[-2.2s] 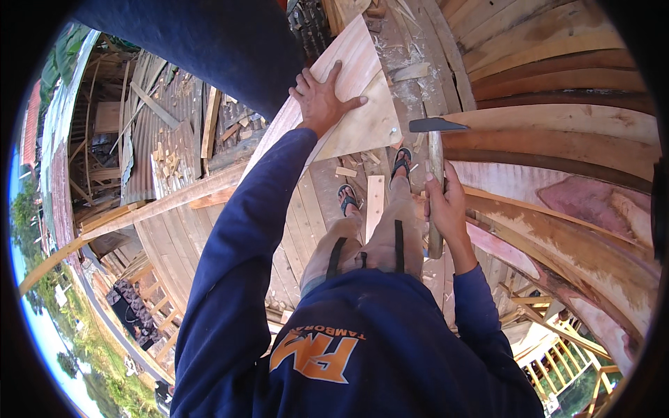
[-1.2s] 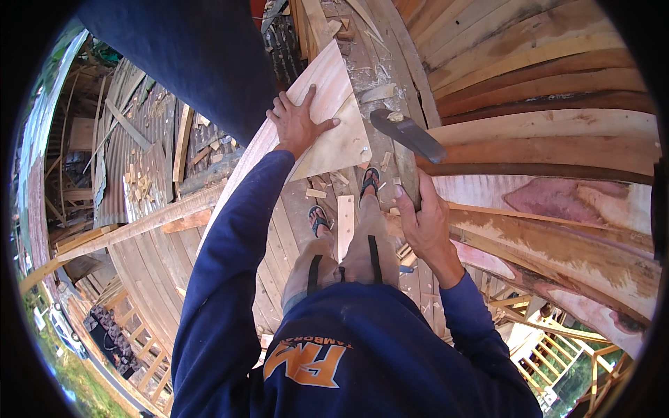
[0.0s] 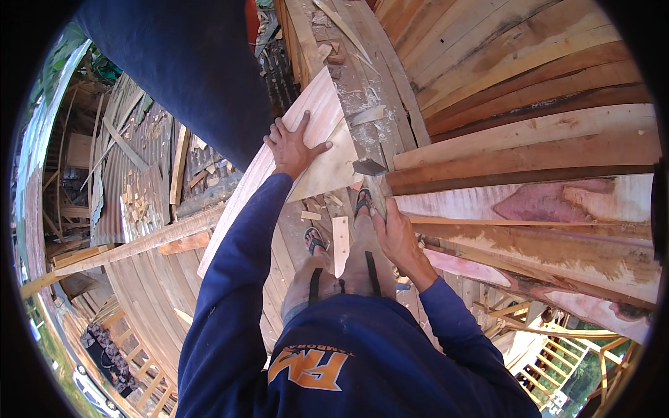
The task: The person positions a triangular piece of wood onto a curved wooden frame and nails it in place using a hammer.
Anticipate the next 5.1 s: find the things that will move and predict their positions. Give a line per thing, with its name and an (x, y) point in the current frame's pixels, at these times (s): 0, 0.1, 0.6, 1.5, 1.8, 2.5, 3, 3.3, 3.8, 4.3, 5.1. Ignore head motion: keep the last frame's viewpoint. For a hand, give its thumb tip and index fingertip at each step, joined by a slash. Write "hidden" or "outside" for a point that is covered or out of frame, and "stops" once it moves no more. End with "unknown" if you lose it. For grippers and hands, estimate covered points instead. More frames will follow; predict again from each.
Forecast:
hammer with wooden handle: (376, 188) (376, 189) (380, 193) (390, 186) (387, 212) (384, 215) (368, 182) (363, 185) (358, 192) (372, 188) (373, 192)
left hand: (331, 146)/(306, 111) (331, 146)/(307, 111) (332, 147)/(310, 112) (330, 156)/(312, 123) (324, 156)/(319, 132) (315, 158)/(312, 134) (306, 166)/(284, 120) (307, 170)/(281, 123) (315, 164)/(277, 122) (312, 166)/(276, 122) (311, 171)/(277, 121)
right hand: (376, 214)/(383, 200) (375, 213)/(383, 196) (387, 219)/(394, 209) (383, 210)/(387, 211) (383, 215)/(379, 223) (378, 214)/(372, 223) (351, 188)/(353, 186) (342, 192)/(348, 186) (330, 199)/(339, 193) (339, 192)/(351, 188) (349, 198)/(359, 194)

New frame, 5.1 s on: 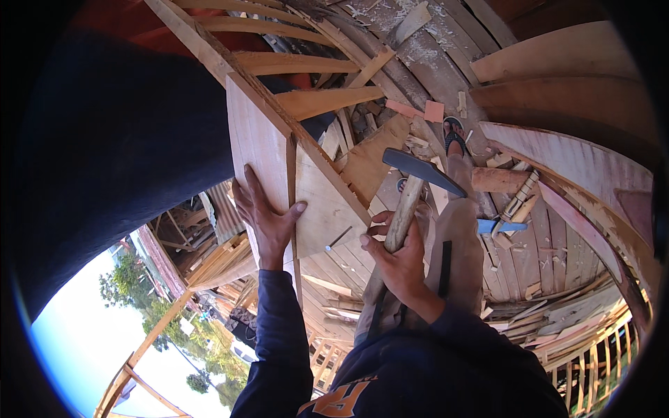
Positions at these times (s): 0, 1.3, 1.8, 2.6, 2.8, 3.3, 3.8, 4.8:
hammer with wooden handle: (407, 206) (395, 192) (391, 171) (391, 162) (387, 170) (429, 235) (388, 254) (374, 271)
triangular wood piece with nail: (323, 209) (330, 200) (331, 190) (335, 186) (340, 185) (338, 188) (333, 183) hidden
left hand: (311, 204)/(242, 168) (313, 184)/(258, 161) (321, 184)/(259, 138) (323, 174)/(264, 139) (322, 164)/(267, 149) (314, 164)/(265, 153) (309, 159)/(261, 150) unknown
right hand: (363, 237)/(382, 219) (362, 221)/(377, 202) (369, 203)/(382, 183) (373, 203)/(386, 178) (367, 210)/(381, 181) (406, 247)/(407, 245) (372, 263)/(371, 261) (407, 279)/(397, 264)

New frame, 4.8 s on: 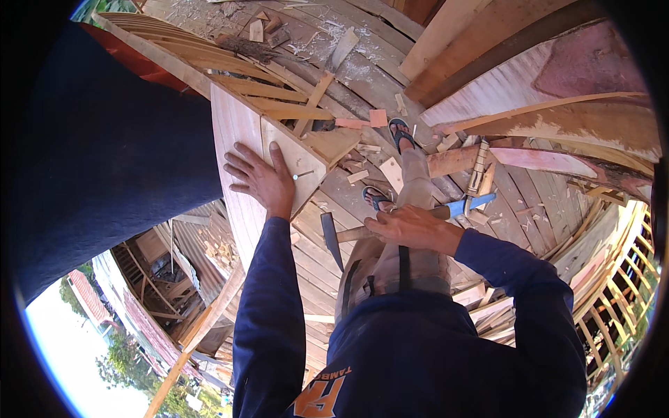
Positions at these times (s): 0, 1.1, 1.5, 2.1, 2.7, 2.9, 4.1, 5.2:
hammer with wooden handle: (352, 234) (330, 220) (333, 225) (384, 226) (334, 181) (320, 183) (319, 117) (338, 168)
triangular wood piece with nail: hidden (291, 168) (297, 165) (305, 160) (308, 148) (310, 147) (297, 147) (277, 140)
right hand: (384, 233)/(371, 221) (359, 208)/(339, 206) (361, 206)/(342, 205) (395, 237)/(389, 213) (350, 215)/(353, 181) (337, 217)/(341, 189) (331, 154)/(327, 139) (351, 197)/(362, 179)

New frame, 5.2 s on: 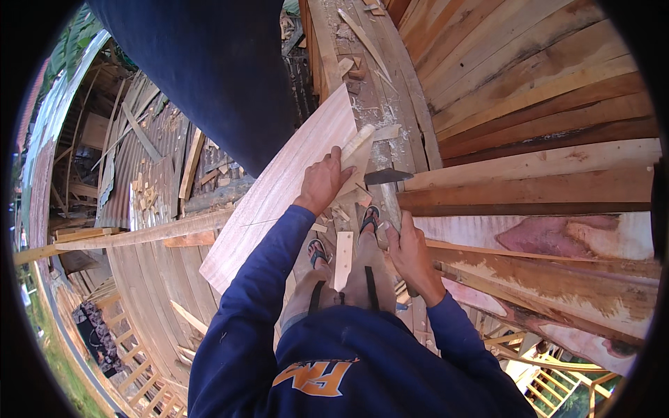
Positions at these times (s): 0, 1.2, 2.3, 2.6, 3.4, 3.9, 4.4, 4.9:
hammer with wooden handle: (391, 204) (410, 204) (379, 200) (375, 207) (374, 206) (373, 205) (377, 203) (378, 197)
triangular wood piece with nail: (354, 159) (355, 174) (333, 188) (330, 190) (331, 186) (329, 187) (334, 185) (334, 181)
wide pinkish plank: (280, 188) (280, 188) (299, 158) (296, 159) (288, 163) stops
left hand: (354, 169)/(337, 159) (356, 167)/(339, 160) (298, 148)/(275, 148) (299, 148)/(277, 148) (294, 150)/(274, 146) (304, 224)/(307, 169) (303, 219)/(313, 171) (303, 216)/(314, 171)
right hand: (388, 225)/(396, 220) (400, 219)/(405, 218) (350, 207)/(363, 205) (349, 208)/(361, 206) (351, 205)/(362, 202) stops

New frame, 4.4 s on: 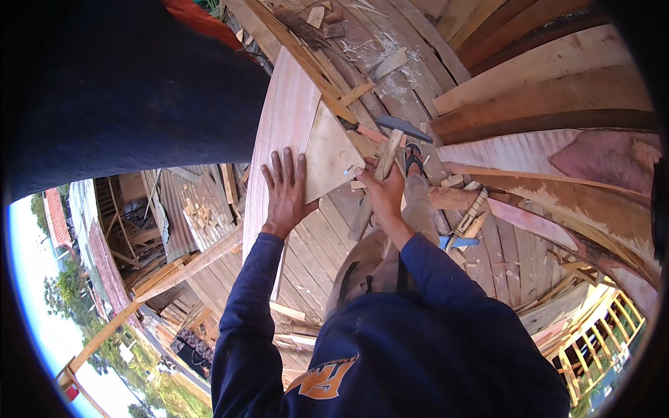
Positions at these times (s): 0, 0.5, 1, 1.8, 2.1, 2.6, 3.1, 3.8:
hammer with wooden handle: (387, 159) (387, 151) (380, 137) (384, 136) (382, 141) (383, 147) (382, 148) (375, 143)
left hand: (316, 202)/(300, 154) (315, 199)/(301, 153) (316, 195)/(300, 150) (323, 198)/(306, 148) (295, 167)/(250, 143) (288, 172)/(250, 149) (287, 175)/(251, 149) (304, 148)/(254, 126)
right hand: (358, 169)/(369, 160) (357, 167)/(370, 159) (358, 164)/(370, 154) (363, 161)/(372, 148) (358, 166)/(370, 145) (355, 169)/(372, 158) (357, 171)/(372, 157) (355, 172)/(367, 153)

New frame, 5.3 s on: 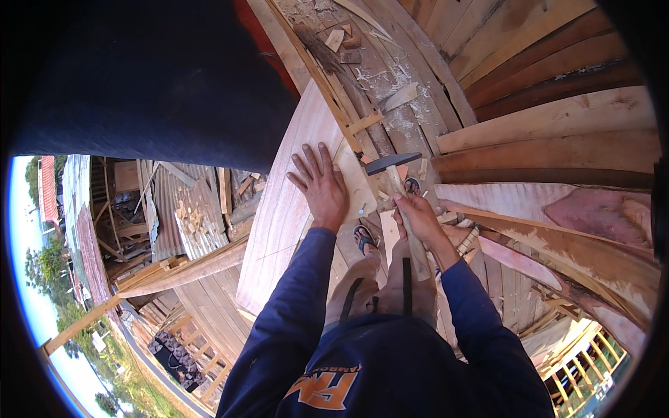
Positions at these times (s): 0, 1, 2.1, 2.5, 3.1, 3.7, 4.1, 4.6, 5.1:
hammer with wooden handle: (397, 190) (318, 108) (273, 97) (282, 100) (395, 112) (382, 154) (375, 138) (378, 122) (425, 195)
triangular wood piece with nail: (354, 193) (360, 188) (360, 187) (360, 186) (361, 187) (359, 188) (358, 188) (358, 185) (366, 179)
right hand: (397, 192)/(393, 205) (334, 121)/(341, 108) (288, 87)/(285, 86) (290, 90)/(289, 88) (389, 116)/(385, 120) (381, 162)/(377, 166) (374, 139)/(370, 146) (377, 128)/(375, 130) (427, 197)/(424, 197)

